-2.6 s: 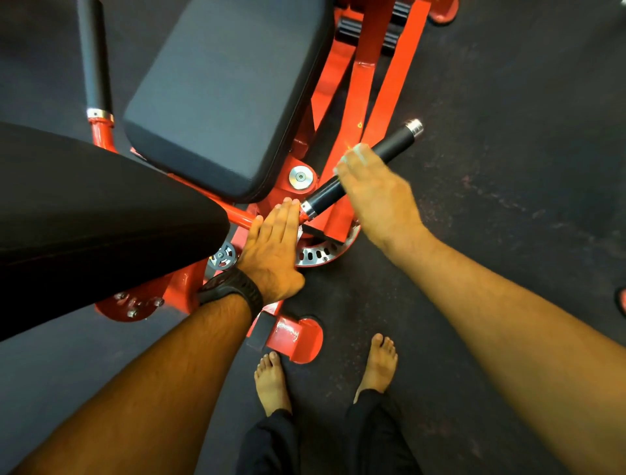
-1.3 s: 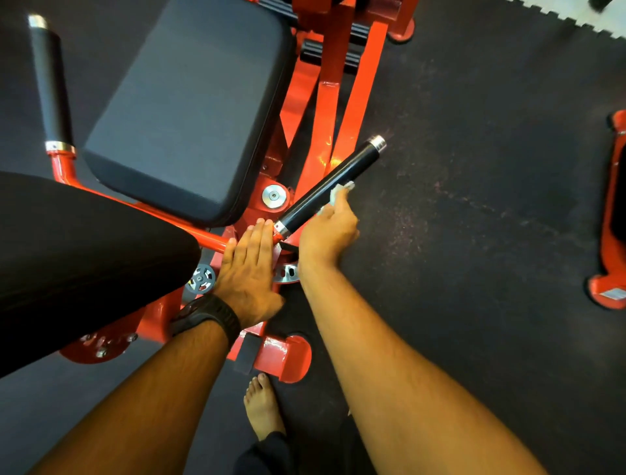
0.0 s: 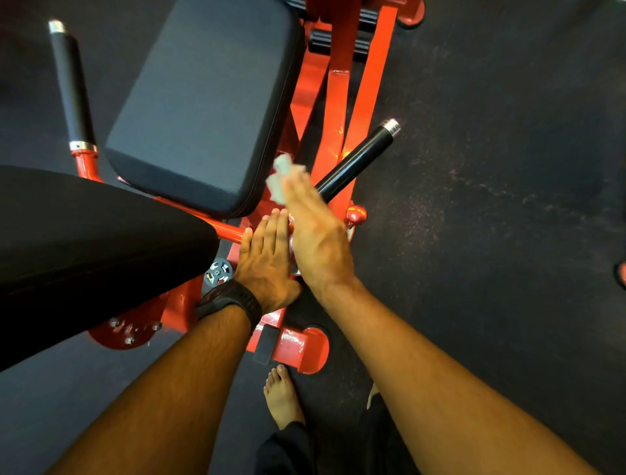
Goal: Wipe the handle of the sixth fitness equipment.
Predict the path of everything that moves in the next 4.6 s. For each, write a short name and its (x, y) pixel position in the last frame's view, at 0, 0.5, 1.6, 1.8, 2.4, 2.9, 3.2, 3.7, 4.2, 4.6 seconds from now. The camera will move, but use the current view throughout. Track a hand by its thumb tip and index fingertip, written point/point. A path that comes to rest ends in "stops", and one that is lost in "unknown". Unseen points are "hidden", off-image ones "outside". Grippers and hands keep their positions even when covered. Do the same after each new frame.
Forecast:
crumpled white wipe: (281, 177) (317, 181) (344, 155) (348, 152) (335, 163) (340, 192) (317, 213) (308, 199) (297, 203) (305, 197)
right hand: (300, 210)/(292, 187) (326, 197)/(312, 181) (357, 161)/(350, 161) (366, 155)/(362, 153) (335, 193)/(324, 170) (327, 205)/(328, 188) (319, 217)/(309, 208) (319, 227)/(308, 202) (315, 208)/(308, 195) (322, 187)/(315, 189)

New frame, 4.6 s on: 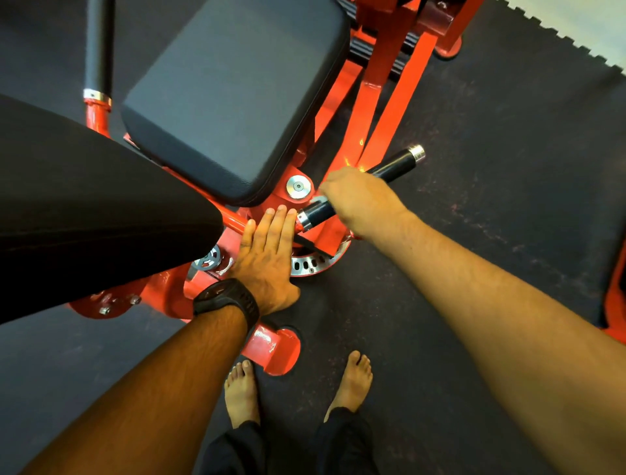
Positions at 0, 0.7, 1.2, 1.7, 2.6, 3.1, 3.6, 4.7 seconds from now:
crumpled white wipe: (316, 201) (332, 192) (352, 177) (377, 162) (389, 184) (358, 188) (324, 191) hidden
left hand: (290, 283)/(286, 205) (294, 283)/(286, 204) (299, 283)/(286, 205) (295, 286)/(286, 208) (303, 283)/(287, 203) unknown
right hand: (335, 195)/(327, 195) (365, 209)/(349, 178) (370, 179)/(368, 169) (377, 189)/(374, 160) (379, 195)/(369, 186) unknown

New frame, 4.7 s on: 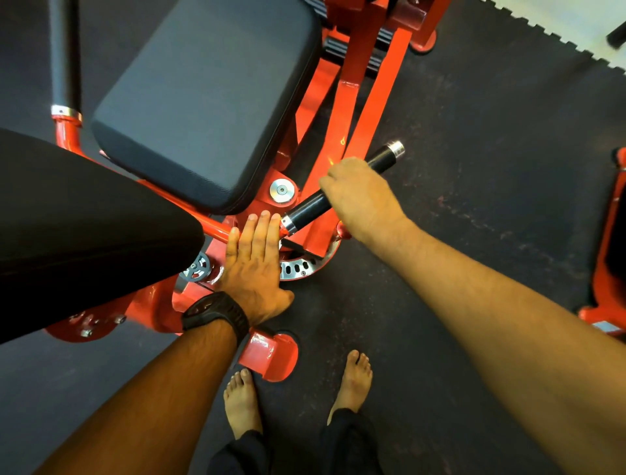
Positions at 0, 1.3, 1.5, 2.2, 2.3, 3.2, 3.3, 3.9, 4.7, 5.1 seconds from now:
crumpled white wipe: hidden (326, 206) (455, 191) hidden hidden hidden hidden hidden hidden hidden
left hand: (286, 290)/(270, 211) (302, 233)/(319, 211) (463, 250)/(495, 241) unknown
right hand: (343, 188)/(336, 189) (330, 207)/(320, 195) (493, 210)/(450, 179) unknown

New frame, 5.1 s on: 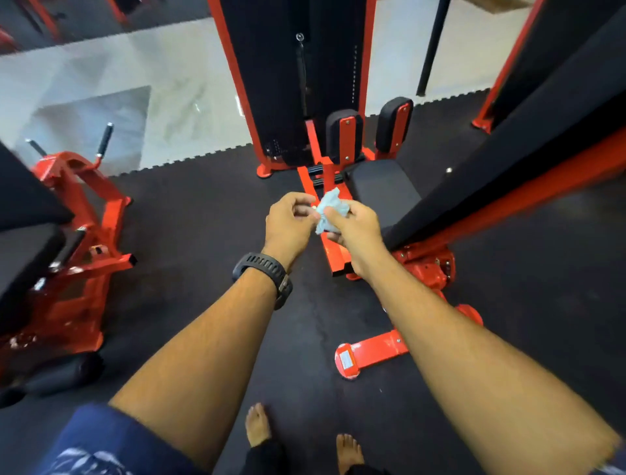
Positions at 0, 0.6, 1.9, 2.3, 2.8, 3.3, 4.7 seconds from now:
crumpled white wipe: (331, 211) (323, 196) hidden (328, 212) (330, 212) (331, 218) (344, 230)
left hand: (313, 218)/(314, 202) (300, 202)/(304, 193) (299, 213)/(320, 203) (298, 213)/(320, 202) stops
right hand: (327, 212)/(329, 206) (323, 195)/(324, 196) (321, 219)/(324, 212) (321, 217)/(327, 215) (325, 223)/(331, 212) (325, 226)/(333, 220) (338, 233)/(345, 232)

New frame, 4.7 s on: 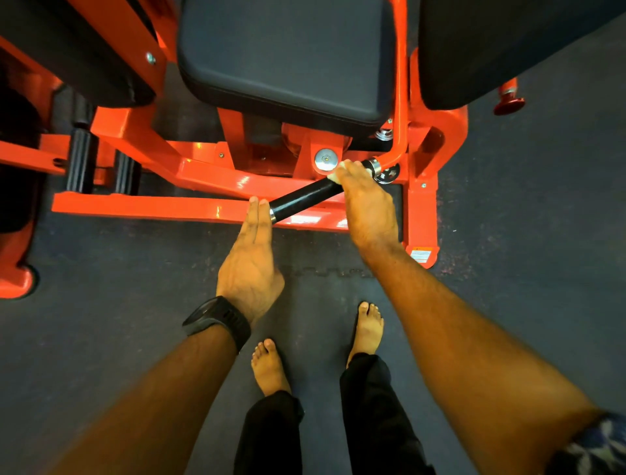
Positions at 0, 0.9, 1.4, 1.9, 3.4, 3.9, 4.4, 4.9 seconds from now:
crumpled white wipe: (335, 175) (304, 183) (330, 174) (349, 180) (294, 208) (299, 194) (304, 181) hidden
right hand: (342, 189)/(338, 175) (310, 188)/(301, 189) (333, 184)/(326, 177) (353, 179)/(344, 181) (296, 233)/(287, 210) (294, 208)/(288, 193) (296, 206)/(282, 200) (285, 190)/(284, 193)

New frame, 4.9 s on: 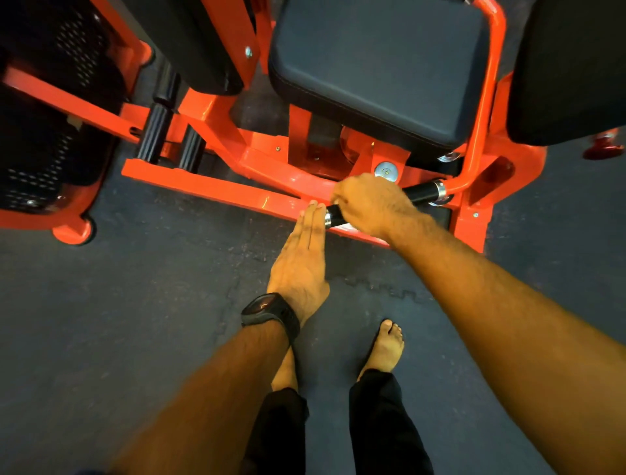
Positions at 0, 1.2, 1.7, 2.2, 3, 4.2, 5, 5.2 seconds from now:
crumpled white wipe: hidden (394, 183) (403, 196) (412, 209) (359, 222) hidden (391, 187) (387, 189)
right hand: (345, 197)/(342, 200) (411, 200)/(393, 181) unknown

